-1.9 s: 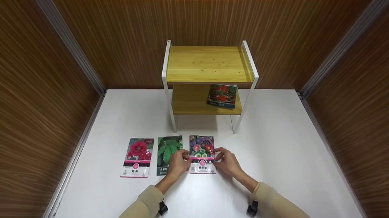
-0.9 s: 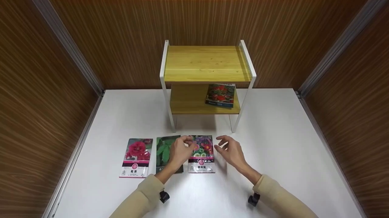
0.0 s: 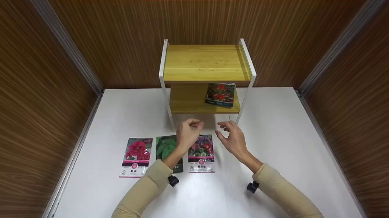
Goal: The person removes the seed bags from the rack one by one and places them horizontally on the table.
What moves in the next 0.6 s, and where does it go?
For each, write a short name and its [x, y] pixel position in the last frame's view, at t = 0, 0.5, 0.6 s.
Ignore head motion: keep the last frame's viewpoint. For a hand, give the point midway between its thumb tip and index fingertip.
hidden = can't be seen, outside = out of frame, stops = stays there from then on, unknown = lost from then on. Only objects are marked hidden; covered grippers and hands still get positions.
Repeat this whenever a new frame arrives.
left hand: [206, 122] [208, 114] [208, 113]
right hand: [220, 126] [223, 117] [222, 116]

